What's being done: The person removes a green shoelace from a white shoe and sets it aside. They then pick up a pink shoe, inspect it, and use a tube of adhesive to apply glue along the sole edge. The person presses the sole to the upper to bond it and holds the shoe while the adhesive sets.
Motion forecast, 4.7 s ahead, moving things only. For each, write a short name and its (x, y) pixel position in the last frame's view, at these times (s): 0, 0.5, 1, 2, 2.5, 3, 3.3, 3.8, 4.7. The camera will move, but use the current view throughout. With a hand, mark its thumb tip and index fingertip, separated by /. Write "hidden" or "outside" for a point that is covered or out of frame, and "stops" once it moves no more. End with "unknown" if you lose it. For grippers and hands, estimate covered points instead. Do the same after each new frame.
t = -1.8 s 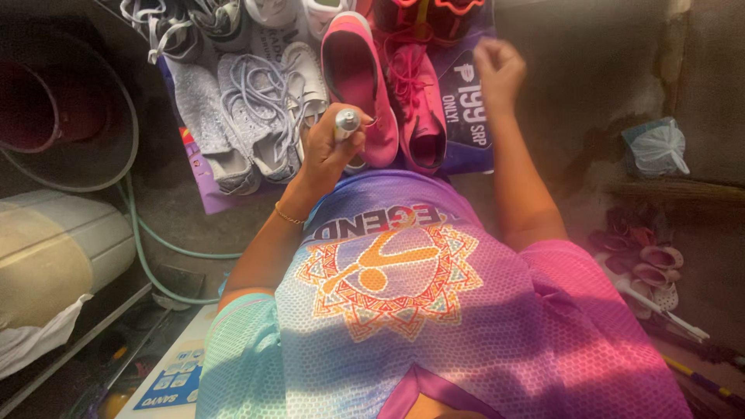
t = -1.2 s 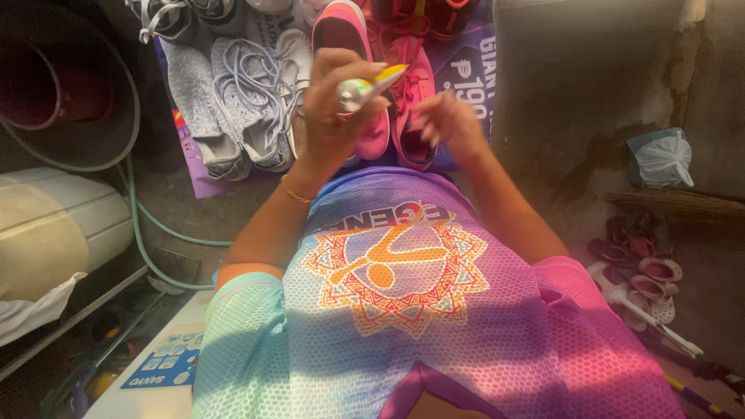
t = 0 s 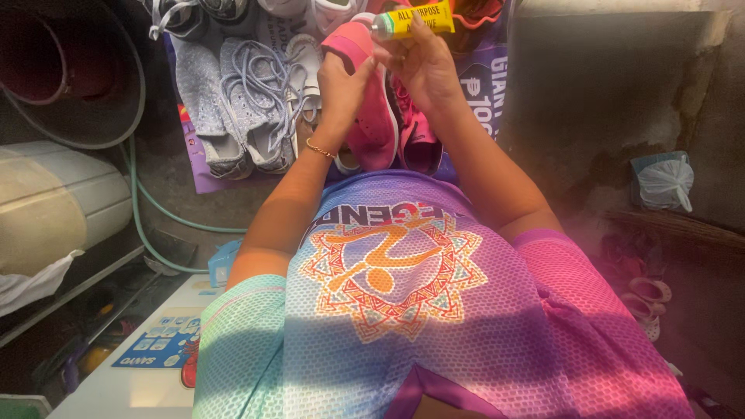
yellow adhesive tube: (416, 21) (418, 19) (419, 24) (428, 31) (406, 43) (396, 35) (412, 39) (408, 53) (415, 57)
pink laceless shoe with white sole: (365, 91) (360, 76) (355, 68) (344, 56) (343, 71) (329, 81) (325, 81) (306, 85) (303, 92)
left hand: (372, 56)/(348, 67) (344, 59)/(343, 41) (343, 66)/(340, 46) (367, 88)/(337, 59) (359, 63)/(315, 46) (348, 75)/(329, 51) (359, 76)/(325, 41) (354, 69)/(331, 41) (362, 56)/(337, 41)
right hand: (421, 21)/(397, 17) (409, 19)/(401, 10) (402, 30)/(409, 14) (429, 25)/(416, 14) (411, 40)/(397, 29) (394, 36)/(387, 24) (405, 41)/(405, 32) (387, 68)/(397, 45) (394, 72)/(403, 48)

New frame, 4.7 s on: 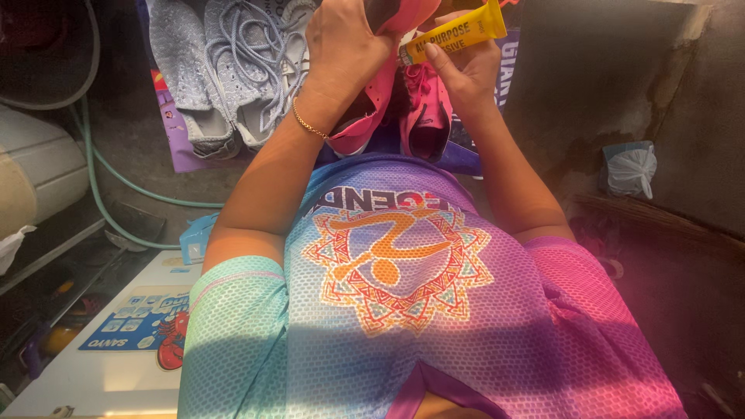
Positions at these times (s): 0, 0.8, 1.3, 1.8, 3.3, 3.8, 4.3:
yellow adhesive tube: (454, 34) (468, 25) (467, 23) (485, 11) hidden hidden hidden
left hand: (394, 27)/(368, 7) (403, 28)/(371, 7) (403, 30)/(374, 6) (404, 29)/(373, 7) (403, 38)/(386, 7) (400, 42)/(369, 5) (395, 62)/(380, 19)
right hand: (429, 49)/(442, 22) (441, 35)/(456, 13) (437, 35)/(454, 12) (453, 19)/(469, 1) unknown

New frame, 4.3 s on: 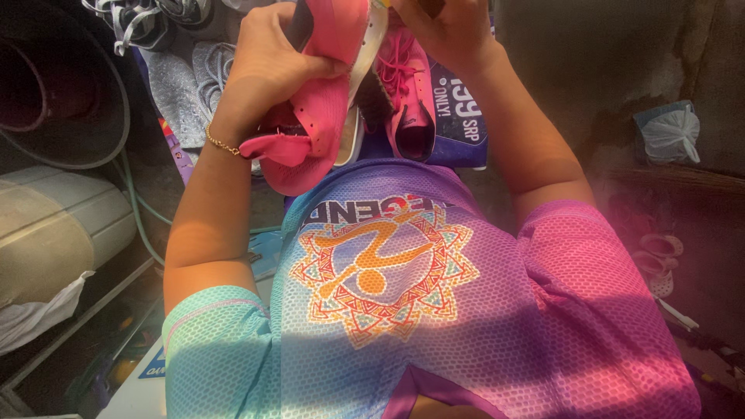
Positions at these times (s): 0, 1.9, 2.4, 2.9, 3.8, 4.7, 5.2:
yellow adhesive tube: hidden hidden hidden outside (410, 19) (389, 27) (402, 15)
pink laceless shoe with white sole: (322, 88) (309, 94) (304, 90) (309, 79) (307, 40) (325, 47) (330, 39)
left hand: (338, 68)/(317, 32) (324, 67)/(289, 63) (328, 57)/(311, 54) (320, 66)/(302, 6) (309, 72)/(259, 38) (339, 60)/(307, 41) (343, 50)/(320, 35)

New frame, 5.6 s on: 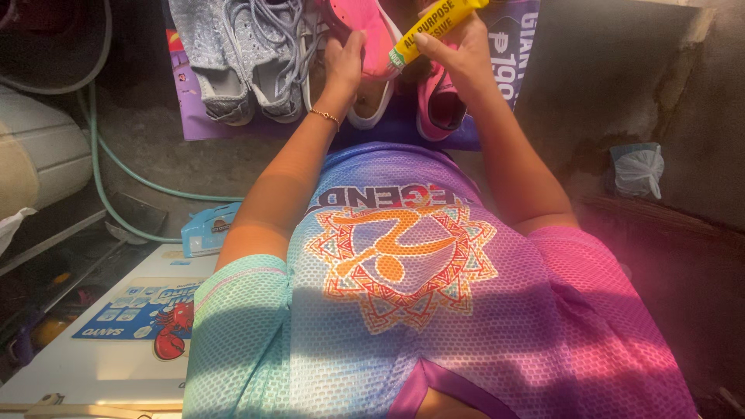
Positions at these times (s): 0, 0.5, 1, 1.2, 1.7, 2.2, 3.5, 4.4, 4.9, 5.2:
yellow adhesive tube: (436, 23) (441, 23) (435, 35) (436, 35) (434, 44) (448, 41) (455, 14) (457, 23) stops
pink laceless shoe with white sole: (363, 26) (375, 35) (373, 36) (372, 37) (374, 41) (372, 38) (377, 35) (375, 30) (365, 30) (365, 27)
left hand: (363, 34)/(356, 42) (364, 41)/(363, 39) (399, 66)/(356, 24) (389, 66)/(358, 38) (383, 65)/(345, 5) (378, 48)/(342, 2) (378, 43)/(356, 2) (380, 40)/outside (370, 40)/(345, 7) (370, 41)/(345, 6)
right hand: (420, 39)/(430, 14) (421, 46)/(431, 17) (414, 55)/(425, 30) (414, 57)/(424, 32) (415, 67)/(426, 38) (419, 55)/(432, 28) (425, 12)/(439, 4) (427, 27)/(441, 14) (445, 17)/(444, 21) (431, 31)/(450, 11)

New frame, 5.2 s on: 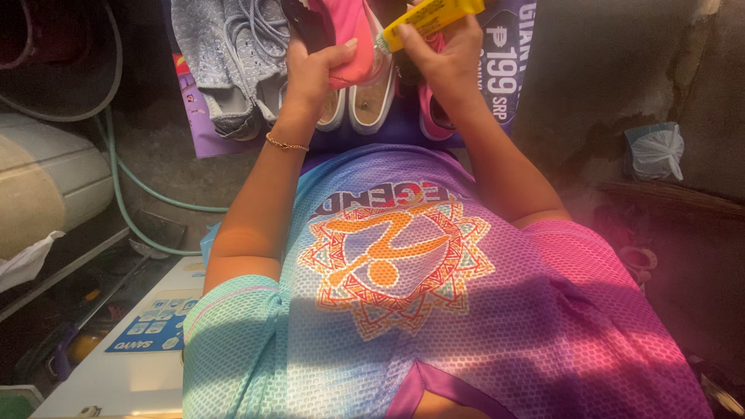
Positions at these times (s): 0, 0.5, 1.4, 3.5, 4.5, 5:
yellow adhesive tube: (431, 17) (403, 31) (408, 45) hidden (393, 48) (381, 40)
left hand: (349, 46)/(323, 14) (354, 61)/(281, 11) (332, 36)/(323, 26) (323, 18)/(337, 7) stops
right hand: (405, 30)/(424, 8) (383, 40)/(401, 22) (389, 43)/(399, 39) unknown

